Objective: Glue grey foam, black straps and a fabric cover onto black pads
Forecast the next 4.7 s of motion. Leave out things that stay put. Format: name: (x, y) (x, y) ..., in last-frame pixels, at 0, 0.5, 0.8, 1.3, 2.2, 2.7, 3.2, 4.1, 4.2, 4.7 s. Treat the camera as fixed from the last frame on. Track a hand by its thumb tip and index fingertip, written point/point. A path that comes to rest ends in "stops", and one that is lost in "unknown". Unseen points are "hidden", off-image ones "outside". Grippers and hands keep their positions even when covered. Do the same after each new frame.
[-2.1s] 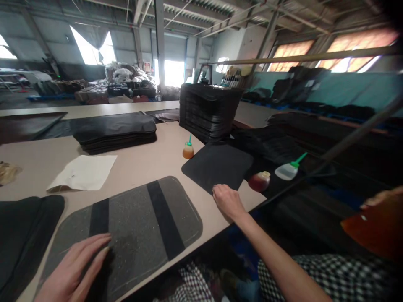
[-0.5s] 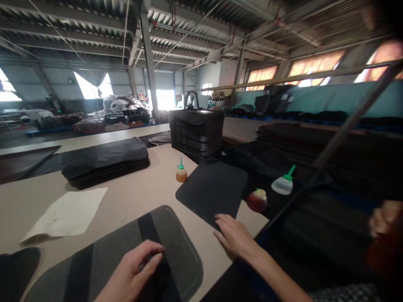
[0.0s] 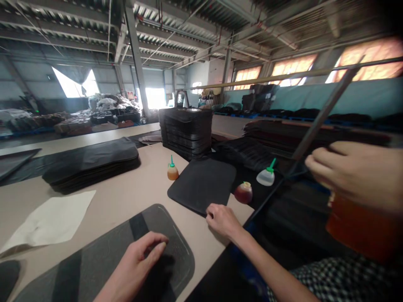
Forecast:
black printed fabric cover: (203, 184) (207, 181) (204, 190) (199, 199) (198, 200) (201, 193) (206, 190) (201, 197) (201, 199) (205, 194)
left hand: (164, 242)/(168, 244) (174, 231)/(177, 232) (177, 213)/(172, 209) (185, 222)/(181, 217) (188, 215)/(184, 214) (190, 209)/(185, 208) (199, 202)/(192, 199) (197, 211)/(194, 209) stops
right hand: (211, 215)/(209, 219) (214, 203)/(212, 208) (200, 224)/(198, 230) (199, 221)/(198, 233) (205, 177)/(208, 174) unknown

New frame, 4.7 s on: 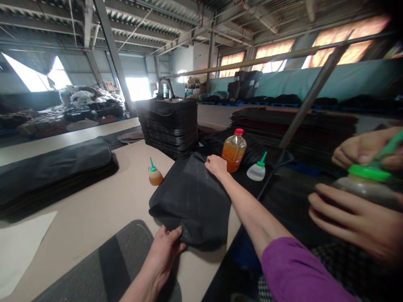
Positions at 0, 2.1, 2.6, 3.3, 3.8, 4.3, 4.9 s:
black printed fabric cover: (192, 200) outside outside outside outside outside outside
right hand: (206, 162)/(208, 162) outside (154, 272)/(159, 246) (158, 270)/(155, 257) (155, 261)/(152, 244) unknown

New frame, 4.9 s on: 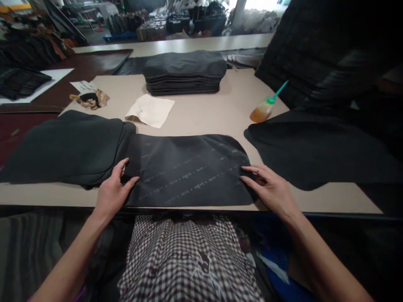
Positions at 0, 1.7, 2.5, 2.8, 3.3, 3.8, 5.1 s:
black printed fabric cover: (189, 171) (197, 175) (185, 176) (185, 177) (192, 173) (187, 171) (196, 180)
cream paper sheet: (151, 110) (151, 110) (151, 110) (151, 110) (151, 110) (158, 107) (104, 107)
left hand: (136, 176)/(125, 160) (130, 179)/(125, 163) (172, 173)/(174, 153) (170, 172)/(171, 153) (152, 148)/(151, 137) (153, 113)/(146, 104) (154, 150)/(152, 140)
right hand: (244, 176)/(242, 169) (245, 180)/(244, 168) (239, 163)/(242, 149) (212, 154)/(216, 138) (229, 144)/(232, 135) (235, 137)/(233, 136) (223, 141)/(228, 137)

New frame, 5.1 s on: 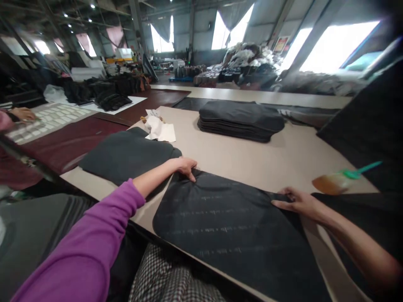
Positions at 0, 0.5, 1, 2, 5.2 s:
black printed fabric cover: (230, 232) (218, 223) (211, 218) hidden hidden
left hand: (195, 182)/(195, 171) (185, 172)/(180, 168) unknown
right hand: (275, 200)/(281, 196) (306, 203)/(307, 216) (321, 246)/(330, 260) (261, 169)/(261, 163) unknown

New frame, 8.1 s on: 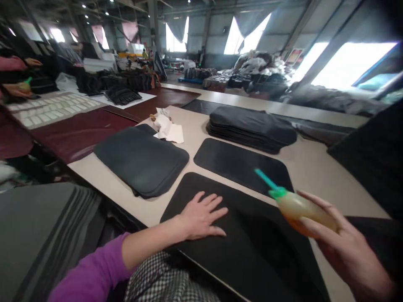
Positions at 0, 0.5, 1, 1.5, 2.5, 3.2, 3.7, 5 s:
amber glue bottle with green nozzle: hidden (201, 217) (192, 210) (210, 181) (370, 259) outside outside (218, 256)
left hand: (229, 237)/(230, 210) (230, 277)/(226, 231) (230, 276)/(225, 231) (230, 275)/(230, 233) (225, 266)/(238, 241) (226, 270)/(235, 240) (210, 231)/(214, 213) (173, 187)/(183, 184)

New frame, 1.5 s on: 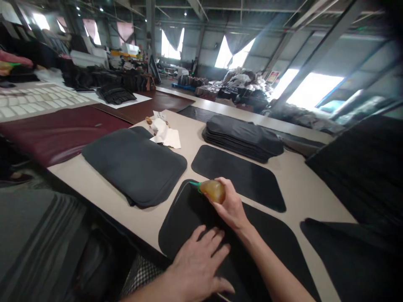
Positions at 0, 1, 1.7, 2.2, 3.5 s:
amber glue bottle with green nozzle: (212, 190) (367, 271) outside outside (236, 280)
left hand: (238, 293)/(233, 246) (228, 281)/(240, 253) (229, 285)/(237, 252) (216, 245)/(217, 224) (179, 197)/(186, 193)
right hand: (211, 196)/(216, 181) (346, 264)/(367, 258) outside outside (231, 276)/(224, 249)

